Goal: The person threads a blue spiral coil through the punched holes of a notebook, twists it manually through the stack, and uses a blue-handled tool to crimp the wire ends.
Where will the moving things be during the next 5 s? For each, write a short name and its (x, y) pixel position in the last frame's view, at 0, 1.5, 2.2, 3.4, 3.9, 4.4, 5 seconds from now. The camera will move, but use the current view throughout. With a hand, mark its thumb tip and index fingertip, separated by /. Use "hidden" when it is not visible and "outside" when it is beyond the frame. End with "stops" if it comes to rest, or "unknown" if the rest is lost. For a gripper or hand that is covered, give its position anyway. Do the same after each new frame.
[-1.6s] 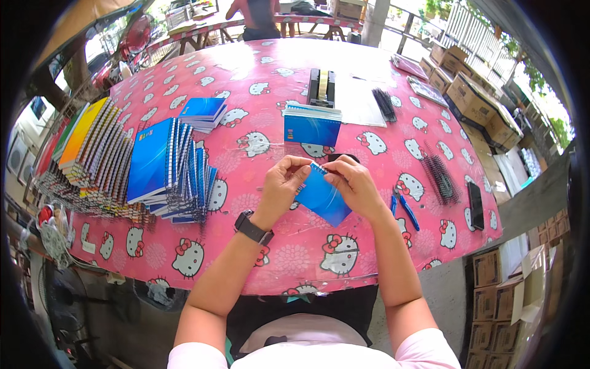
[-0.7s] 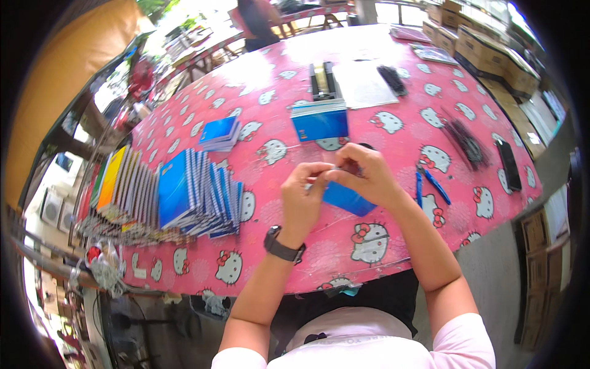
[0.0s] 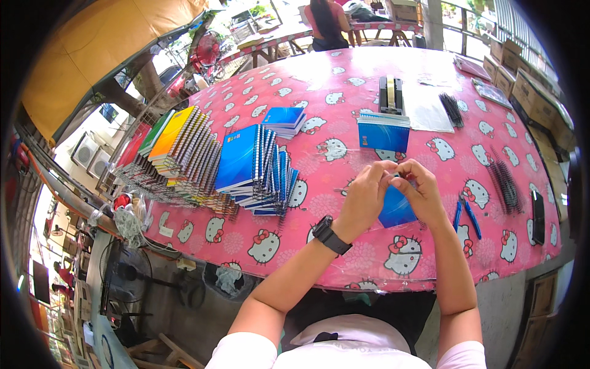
blue notebook: (398, 203) (237, 152) stops
blue notebook: (383, 137) (383, 137) (373, 158) (356, 189) stops
black spiral coil: hidden hidden (455, 158) (402, 173) (403, 186) (406, 194) (408, 203)
left hand: (388, 176)/(389, 165) (394, 141)/(396, 131) (363, 150)/(368, 142) (374, 184)/(381, 174) (377, 187)/(377, 180) (385, 197)/(385, 184) (387, 198)/(379, 190)
right hand: (397, 176)/(395, 175) (428, 163)/(428, 161) (455, 157)/(454, 155) (397, 181)/(397, 173) (396, 192)/(394, 181) (401, 188)/(398, 173) (411, 205)/(407, 172)

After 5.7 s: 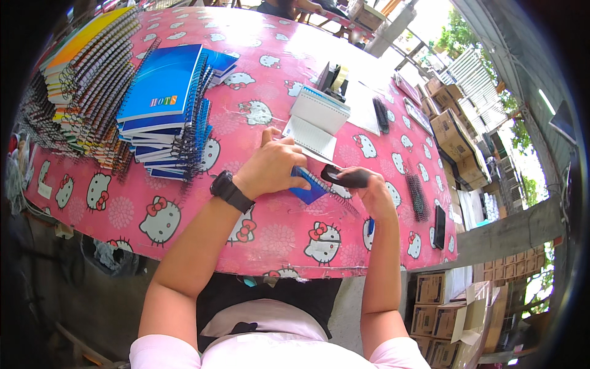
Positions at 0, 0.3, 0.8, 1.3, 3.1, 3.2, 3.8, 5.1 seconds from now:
blue notebook: (297, 179) (297, 177) (301, 174) (285, 177) (282, 191) (283, 190) (284, 192) (302, 142)
blue notebook: (313, 129) (313, 129) (313, 129) (309, 144) (303, 149) (305, 149) (301, 125) (325, 109)
stack of unbound blue notebooks: (322, 106) (322, 106) (322, 106) (322, 106) (322, 106) (322, 106) (304, 120) (330, 103)
black rubber pad: (346, 176) (339, 174) (345, 178) (337, 203) stops
black spiral coil: (338, 199) (337, 198) (334, 187) (309, 192) (304, 203) (306, 203) (308, 205) (334, 143)
left hand: (306, 184)/(300, 170) (306, 184)/(304, 166) (305, 182)/(306, 165) (289, 188)/(288, 175) (279, 196)/(281, 180) (279, 196)/(281, 180) (281, 198)/(284, 180) (306, 139)/(303, 124)
right hand: (357, 176)/(338, 176) (348, 177)/(335, 172) (346, 189)/(343, 170) (323, 157)/(326, 147) (311, 170)/(309, 160) (310, 169)/(308, 159) (314, 132)/(315, 124) (333, 109)/(329, 96)

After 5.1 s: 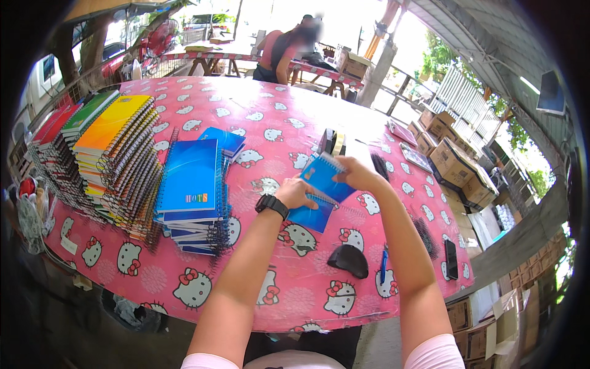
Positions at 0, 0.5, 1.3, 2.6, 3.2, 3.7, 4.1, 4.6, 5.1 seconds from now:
blue notebook: (311, 210) (306, 215) (300, 238) (305, 239) (312, 249) (308, 249) (310, 252) (319, 248) (322, 256)
blue notebook: (326, 180) (318, 182) (312, 185) (324, 195) stops
stack of unbound blue notebooks: (330, 173) (325, 178) (315, 177) (321, 183) stops
black rubber pad: (349, 260) (349, 260) (349, 260) (357, 247) (355, 231) (335, 232) (330, 228) (353, 231) (394, 247)
black spiral coil: (339, 207) (342, 211) (328, 242) (333, 242) (347, 262) (334, 256) (323, 252) (327, 235) (331, 244)
left hand: (314, 208)/(309, 193) (311, 210)/(307, 194) (307, 240)/(304, 229) (299, 231)/(291, 204) (299, 239)/(295, 231) (298, 238)/(294, 230) (298, 239)/(297, 233) (298, 222)/(302, 223) (310, 230)/(306, 222)
right hand: (334, 177)/(329, 166) (320, 182)/(316, 175) (322, 182)/(333, 160) (361, 242)/(371, 231) (345, 234)/(335, 230) (326, 231)/(314, 230) (324, 228)/(312, 226) (331, 223)/(341, 209) (317, 236)/(319, 224)

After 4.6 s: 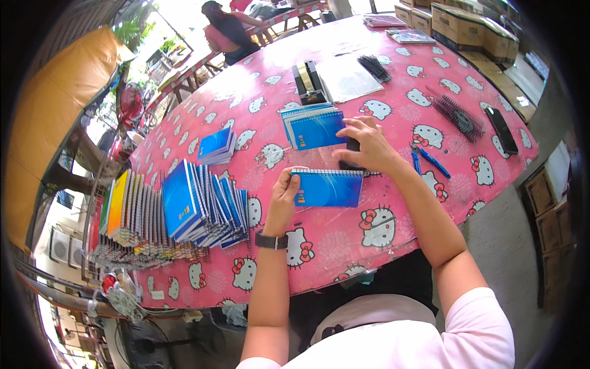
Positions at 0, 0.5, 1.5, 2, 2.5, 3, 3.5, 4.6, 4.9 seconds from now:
blue notebook: (327, 188) (323, 199) (281, 192) (170, 199) stops
blue notebook: (318, 130) (318, 130) (318, 130) (318, 130) (324, 130) (311, 131) (306, 186) stops
black spiral coil: (328, 172) (322, 184) (281, 171) (177, 195) (184, 192) stops
black spiral coil: hidden hidden hidden hidden hidden hidden hidden (362, 128) (342, 146)
left hand: (296, 175)/(305, 172) (297, 180)/(292, 175) (234, 168)/(233, 173) (170, 161)/(169, 162) (321, 121)/(318, 109) (307, 122)/(301, 114) (307, 181)/(309, 167) (319, 178)/(316, 160) (323, 178)/(322, 162)
right hand: (334, 156)/(338, 135) (307, 182)/(303, 170) (323, 154)/(318, 137) (316, 166)/(318, 164) (320, 166)/(319, 164) (329, 148)/(330, 147) (390, 102)/(389, 98) (360, 140)/(354, 124) (342, 147)/(336, 141)

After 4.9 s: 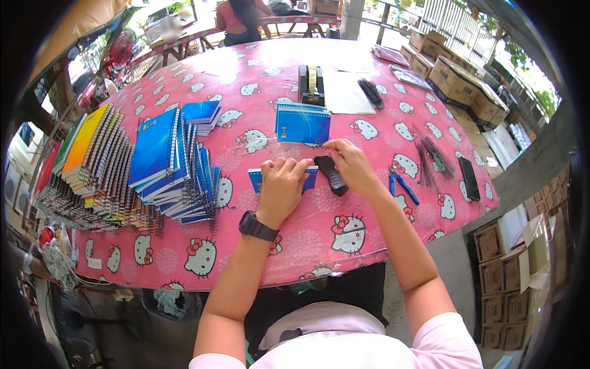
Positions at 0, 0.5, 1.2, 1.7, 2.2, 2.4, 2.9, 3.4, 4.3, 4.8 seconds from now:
blue notebook: (283, 178) (287, 183) (287, 187) (300, 191) (301, 190) (303, 184) (306, 182) stops
black rubber pad: (331, 174) (331, 174) (332, 171) (350, 166) (330, 174) (334, 164) (329, 170) (335, 154) (334, 173) (316, 168)
black spiral coil: (331, 150) (336, 178) (340, 195) (344, 199) (333, 194) (334, 189) (335, 198) (340, 186) (330, 189) (326, 191)
left hand: (307, 175)/(310, 159) (313, 181)/(311, 176) (323, 188)/(319, 181) (307, 193)/(296, 183) (308, 192)/(297, 171) (307, 186)/(280, 146) (304, 185)/(287, 168) (304, 176)/(292, 166) (303, 182)/(289, 170) (304, 186)/(292, 171)
right hand: (332, 152)/(327, 144) (332, 178)/(327, 174) (343, 192)/(328, 165) (352, 172)/(337, 170) (337, 172)/(330, 172) (340, 164)/(329, 168) (338, 170)/(323, 170) (344, 166)/(334, 150) (342, 171)/(331, 170) (326, 166)/(322, 165)

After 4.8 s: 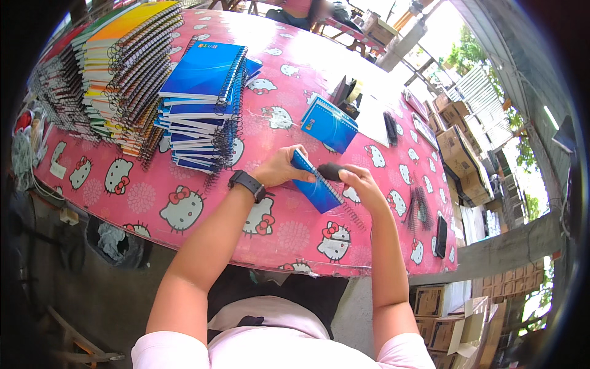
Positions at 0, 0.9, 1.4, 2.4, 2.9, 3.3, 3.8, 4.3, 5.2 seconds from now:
blue notebook: (316, 182) (320, 183) (311, 170) (243, 34) (222, 66) stops
blue notebook: (329, 126) (329, 126) (329, 126) (329, 126) (324, 126) (329, 132) (296, 186) (298, 189) (298, 192)
black rubber pad: (333, 172) (351, 157) (371, 168) stops
black spiral coil: (336, 196) (328, 173) (327, 155) (290, 106) (263, 74) stops
black spiral coil: hidden hidden hidden hidden hidden hidden hidden (409, 203) (350, 205)
left hand: (313, 182)/(307, 164) (313, 168)/(308, 162) (311, 147)/(309, 142) (200, 21)/(177, 11) (172, 80)/(151, 76) (305, 151)/(304, 130) (306, 189)/(331, 181) (310, 194)/(332, 190) (316, 199)/(329, 197)
right hand: (343, 174)/(336, 171) (338, 161)/(356, 145) (316, 155)/(320, 142) (355, 141)/(345, 135) (349, 131)/(355, 131) (348, 132)/(355, 135) (344, 183)/(347, 176) (412, 193)/(415, 193) (340, 208)/(340, 194)

